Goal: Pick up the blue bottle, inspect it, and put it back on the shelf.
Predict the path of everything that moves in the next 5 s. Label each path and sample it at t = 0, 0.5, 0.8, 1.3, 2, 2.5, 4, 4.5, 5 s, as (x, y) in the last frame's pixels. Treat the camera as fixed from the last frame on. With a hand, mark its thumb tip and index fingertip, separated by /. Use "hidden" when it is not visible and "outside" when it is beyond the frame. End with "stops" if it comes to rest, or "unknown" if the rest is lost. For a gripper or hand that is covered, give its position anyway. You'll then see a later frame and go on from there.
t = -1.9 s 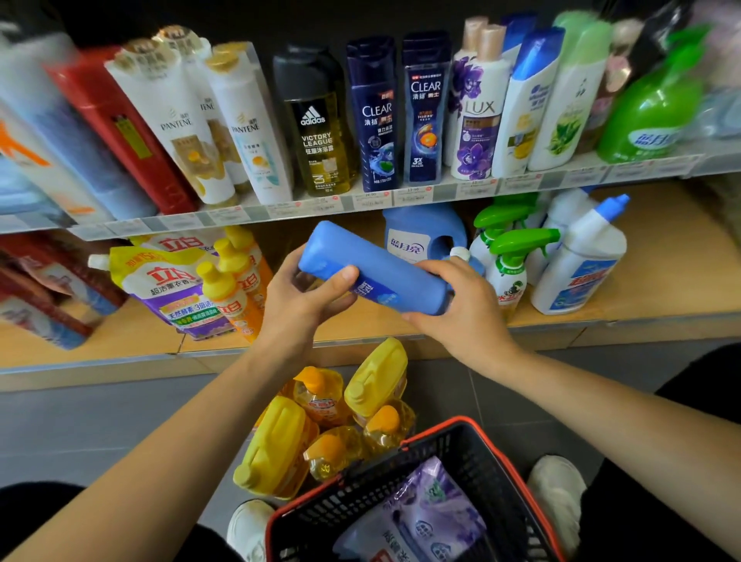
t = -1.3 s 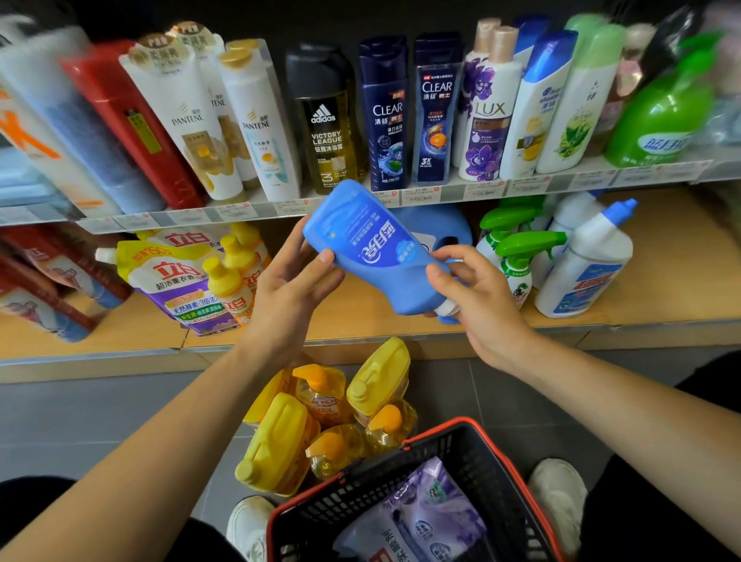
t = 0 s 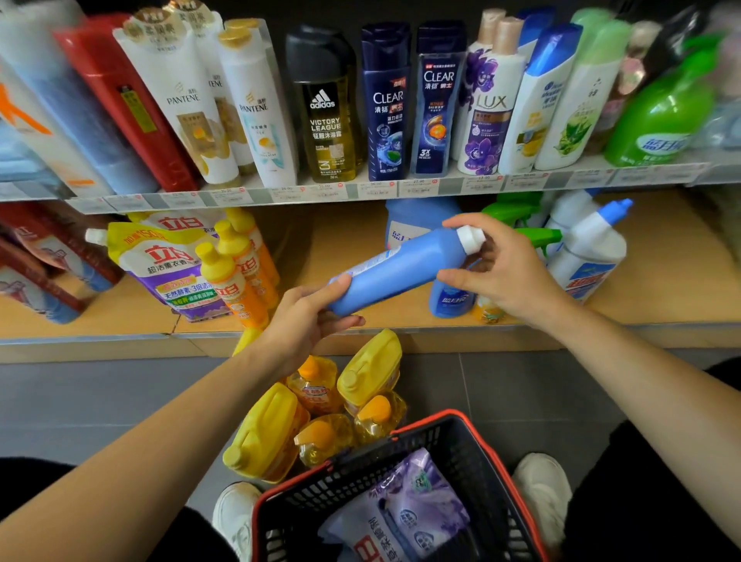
small blue detergent bottle: (399, 269) (446, 311) (434, 350) (428, 390) (437, 395) stops
small blue detergent bottle: (452, 297) (452, 297) (452, 297) (452, 297) (405, 301) (390, 312) (421, 476) (466, 453) (462, 436)
left hand: (349, 276)/(357, 288) (386, 357)/(388, 352) (386, 361)/(381, 339) (380, 358)/(381, 337) (381, 354)/(381, 335) (399, 356)/(383, 323) (391, 411)/(393, 368) (399, 393)/(390, 336) (392, 378)/(379, 322)
right hand: (436, 275)/(445, 226) (443, 292)/(461, 267) (417, 341)/(426, 318) (425, 389)/(420, 369) (445, 270)/(450, 242) (439, 266)/(441, 259) (427, 303)/(434, 294) (447, 295)/(447, 300) (452, 289)/(437, 294)

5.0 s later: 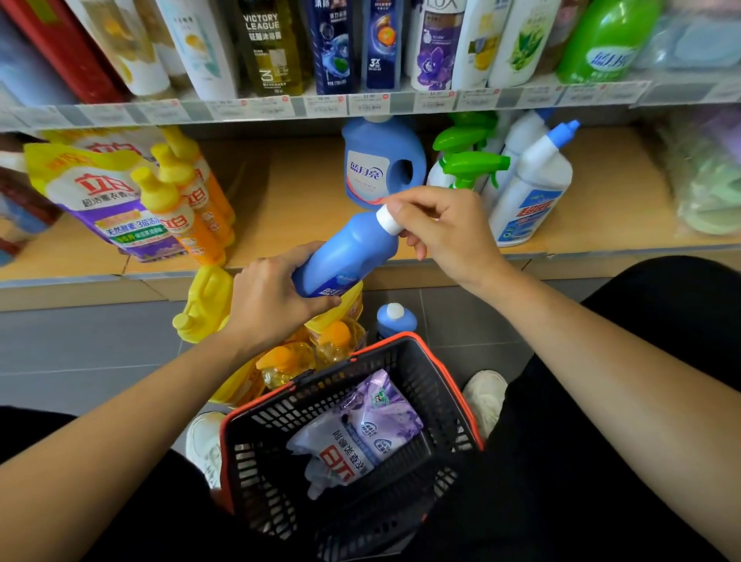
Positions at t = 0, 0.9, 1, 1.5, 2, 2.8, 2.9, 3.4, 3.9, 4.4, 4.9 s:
small blue detergent bottle: (347, 255) (321, 205) (315, 197) (353, 270) (350, 270) (315, 237) (319, 239) (327, 244) (321, 230) (333, 235) (324, 241)
left hand: (342, 294)/(328, 241) (320, 235)/(325, 218) (313, 231)/(317, 209) (354, 307)/(350, 253) (353, 301)/(345, 245) (324, 269)/(308, 219) (327, 271)/(310, 227) (328, 249)/(307, 206) (294, 221)/(270, 180) (299, 243)/(280, 178) (277, 208)/(270, 201)
right hand: (395, 200)/(382, 208) (335, 295)/(339, 252) (341, 279)/(351, 238) (350, 264)/(349, 217) (343, 250)/(349, 240) (362, 245)/(354, 221) (369, 239)/(364, 209) (341, 293)/(346, 253) (339, 269)/(356, 225) (369, 233)/(372, 225) (347, 266)/(359, 233)

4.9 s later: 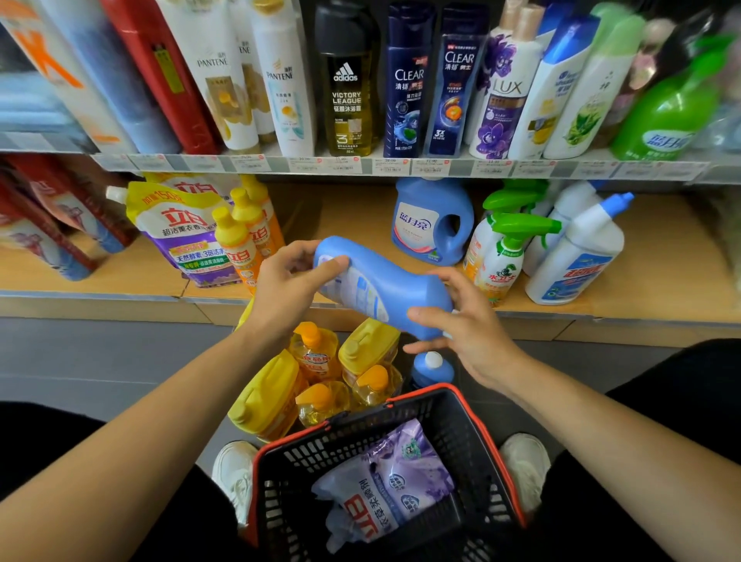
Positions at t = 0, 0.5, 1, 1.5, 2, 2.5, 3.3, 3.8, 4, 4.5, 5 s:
small blue detergent bottle: (382, 290) (393, 274) (440, 299) (442, 333) (442, 346) stops
large blue detergent jug: (432, 220) (432, 220) (432, 220) (432, 220) (432, 220) (432, 220) (421, 239) (438, 265) (444, 286) (420, 380) (404, 367)
left hand: (344, 256)/(337, 248) (348, 269)/(342, 245) (370, 338)/(374, 321) (385, 337)/(383, 315) (381, 327)/(378, 311) (384, 325)/(378, 314) (386, 326)/(380, 316) (368, 254)/(346, 236) (387, 240)/(367, 222) (384, 337)/(364, 288) (349, 286)/(334, 282)
right hand: (403, 316)/(416, 284) (429, 285)/(436, 266) (452, 308)/(455, 263) (443, 332)/(442, 303) (430, 331)/(444, 324) (432, 244)/(470, 212) (425, 255)/(431, 243) (436, 255)/(461, 252) (438, 275)/(468, 271) (417, 385)/(448, 379) (392, 378)/(447, 375)

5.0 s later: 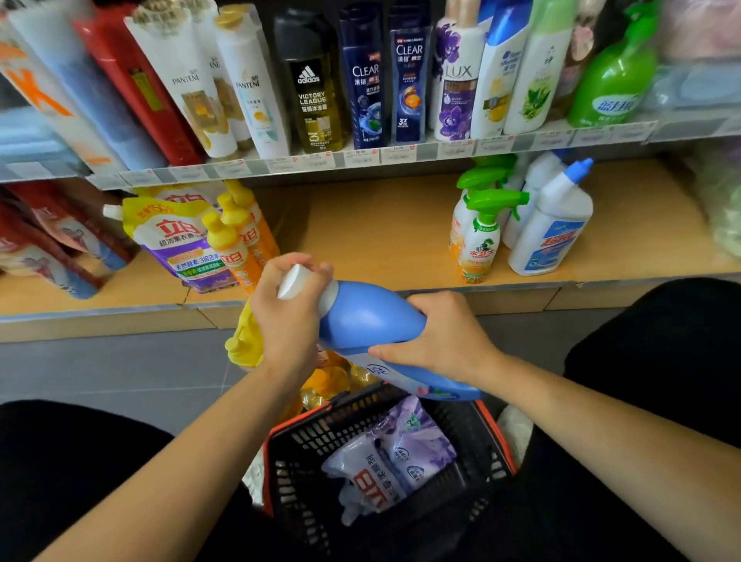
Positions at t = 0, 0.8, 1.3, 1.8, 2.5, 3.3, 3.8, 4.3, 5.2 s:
large blue detergent jug: (384, 336) (383, 331) (387, 329) (405, 297) (404, 279) (418, 284) (414, 273) (401, 283) (417, 300)
left hand: (327, 267)/(313, 265) (341, 258)/(339, 236) (344, 256)/(337, 244) (366, 310)/(374, 296) (352, 292)/(375, 298) (382, 336)/(378, 290) (371, 381)/(378, 337) (330, 313)/(361, 326) (333, 303)/(346, 306)
right hand: (373, 346)/(419, 336) (390, 315)/(422, 315) (373, 327)/(410, 329) (426, 251)/(457, 280) (440, 232)/(428, 231) (443, 235)/(439, 231) (437, 225)/(433, 222) (418, 237)/(411, 236) (406, 281)/(406, 278)

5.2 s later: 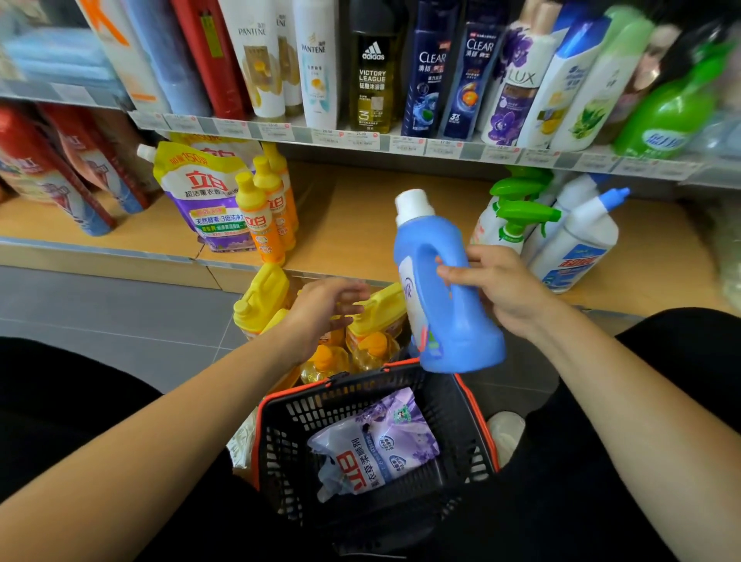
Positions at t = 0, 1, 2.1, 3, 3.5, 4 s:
small blue detergent bottle: (443, 324) (443, 324) (443, 324) (442, 318) (478, 319) (487, 255)
large blue detergent jug: (442, 292) (442, 225) (430, 215) (429, 200) stops
left hand: (357, 281)/(367, 287) (440, 196)/(419, 168) (395, 300)/(396, 283) (391, 298)/(393, 283) (426, 349)/(445, 334) (426, 324)/(434, 310)
right hand: (436, 272)/(437, 268) (454, 245)/(469, 230) (434, 216)/(456, 209) (453, 318)/(451, 305) (490, 304)/(497, 301) (502, 223)/(527, 237)

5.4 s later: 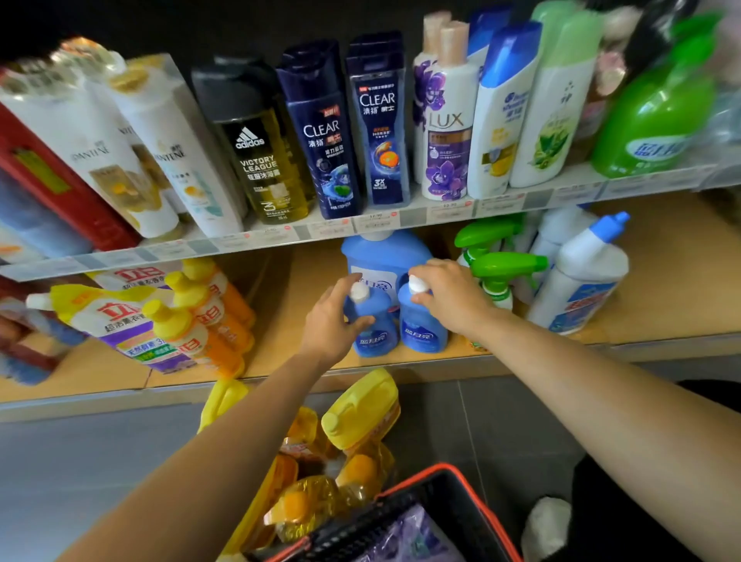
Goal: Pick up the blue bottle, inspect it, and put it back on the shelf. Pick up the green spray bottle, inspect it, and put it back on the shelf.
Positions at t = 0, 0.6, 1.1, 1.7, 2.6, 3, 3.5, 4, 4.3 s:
small blue detergent bottle: (421, 317) (430, 335) stops
spray bottle with green trigger: (494, 292) (493, 312) (459, 409) (395, 432) (416, 429) (419, 418) (425, 489) (391, 439) (417, 440)
left hand: (371, 321)/(360, 279) (357, 356)/(358, 344) (425, 461)/(415, 370) (416, 479)/(387, 412) (420, 457)/(429, 429) (447, 473)/(422, 408) (341, 346)/(351, 296) (361, 361)/(357, 331) (351, 348)/(356, 314)
right hand: (415, 296)/(416, 281) (485, 291)/(484, 250) (477, 345)/(467, 301) (423, 362)/(436, 361) (424, 322)/(406, 328) (420, 329)/(417, 341) (384, 395)/(363, 395) (392, 374)/(398, 332) (403, 365)/(409, 323)

